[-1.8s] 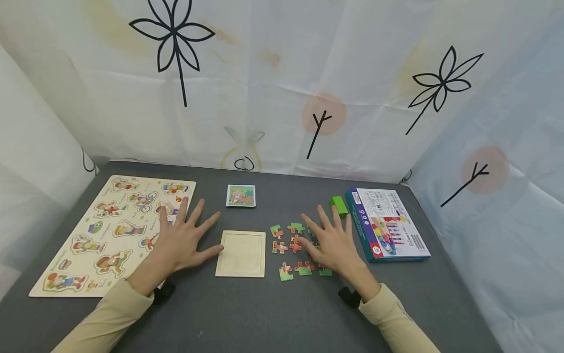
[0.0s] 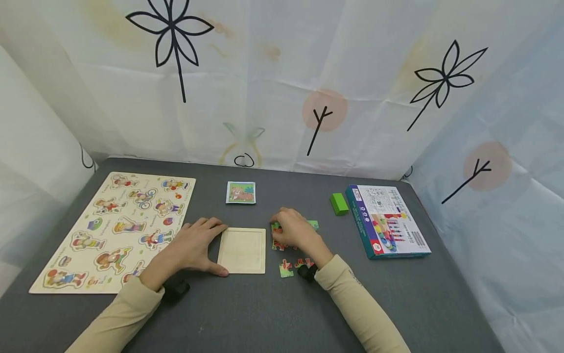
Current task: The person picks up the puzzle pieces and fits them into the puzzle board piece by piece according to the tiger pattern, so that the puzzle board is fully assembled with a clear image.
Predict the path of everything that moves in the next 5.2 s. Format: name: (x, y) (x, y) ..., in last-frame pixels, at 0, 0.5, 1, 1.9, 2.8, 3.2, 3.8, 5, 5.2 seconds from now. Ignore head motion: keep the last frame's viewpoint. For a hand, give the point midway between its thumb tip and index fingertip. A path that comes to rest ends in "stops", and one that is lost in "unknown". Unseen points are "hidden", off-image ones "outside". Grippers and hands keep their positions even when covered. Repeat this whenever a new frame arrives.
green corner puzzle piece with orange patch: (277, 227) (267, 224) (234, 233) (231, 237) stops
green edge puzzle piece with orange patch: (296, 225) (296, 225) (296, 225) (296, 225) (296, 225) (296, 224) (296, 224) (290, 224) (283, 222)
right hand: (270, 229) (259, 227) (227, 235) (229, 239) (247, 231) (277, 227) (287, 227) (282, 226) (274, 223)

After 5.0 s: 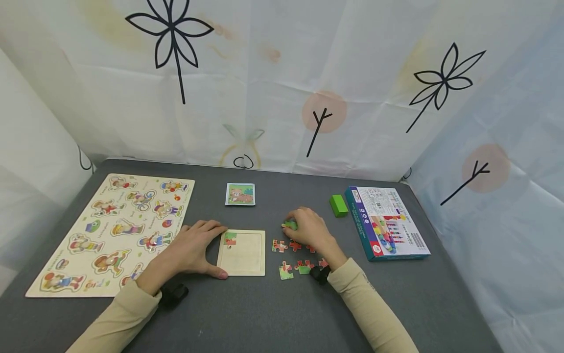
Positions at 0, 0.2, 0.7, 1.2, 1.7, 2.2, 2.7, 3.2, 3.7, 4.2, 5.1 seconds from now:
green edge puzzle piece with orange patch: (290, 226) (283, 224) (256, 227) (241, 235) stops
right hand: (282, 227) (274, 225) (248, 229) (232, 237) (233, 239) (233, 243) (233, 245) (233, 247) (240, 235) (277, 225) (304, 227)

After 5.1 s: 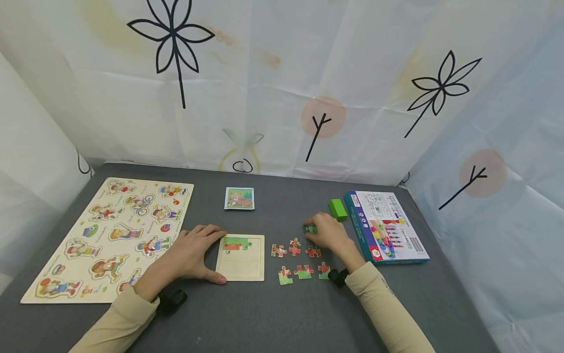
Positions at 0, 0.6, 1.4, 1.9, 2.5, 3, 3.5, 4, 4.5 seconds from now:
green and blue corner puzzle piece: (311, 230) (310, 231) (280, 231) (257, 238) (252, 242) stops
right hand: (303, 231) (304, 231) (271, 232) (248, 242) (245, 245) (246, 246) (245, 248) (247, 245) (263, 239)

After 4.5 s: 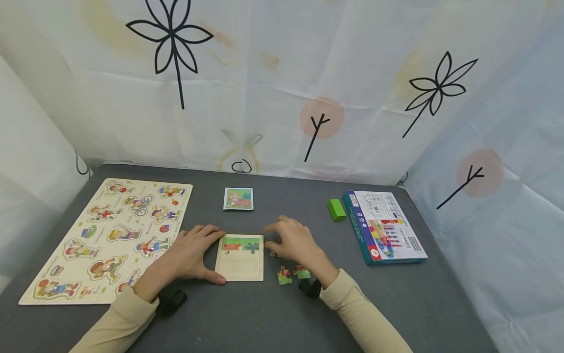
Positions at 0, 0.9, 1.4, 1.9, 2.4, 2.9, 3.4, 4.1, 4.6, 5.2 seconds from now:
orange and cream edge puzzle piece: hidden (276, 250) (276, 249) (274, 248) (262, 245) (240, 250) (228, 254) stops
right hand: (262, 239) (268, 253) (269, 252) (267, 251) (256, 251) (234, 257) (222, 261) (227, 260) (228, 260) (249, 244)

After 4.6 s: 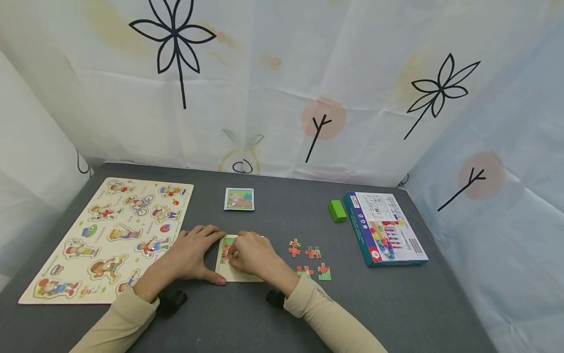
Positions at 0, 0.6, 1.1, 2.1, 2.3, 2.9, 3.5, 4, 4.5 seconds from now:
orange cross-shaped puzzle piece: (294, 248) hidden hidden (294, 245) (292, 244) (276, 244) (245, 252) (239, 255) (239, 256)
right hand: (228, 260) (250, 244) (278, 245) (286, 248) (285, 249) (266, 249) (236, 256) (231, 259) (234, 261)

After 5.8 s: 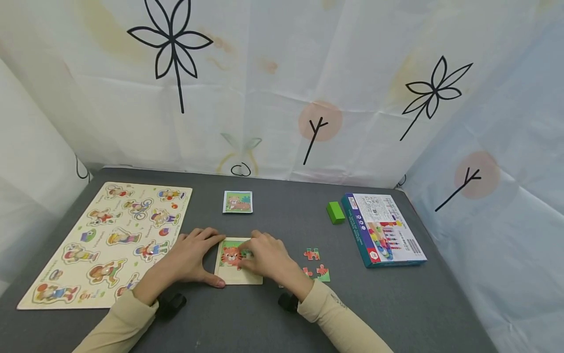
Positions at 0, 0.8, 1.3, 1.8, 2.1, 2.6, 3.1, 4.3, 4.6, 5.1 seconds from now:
orange and green notched puzzle piece: (312, 254) (311, 254) (311, 254) (311, 254) (308, 252) (296, 251) (273, 252) (251, 258) stops
right hand: (236, 259) (283, 251) (301, 254) (305, 257) (301, 256) (289, 254) (263, 254) (243, 263) stops

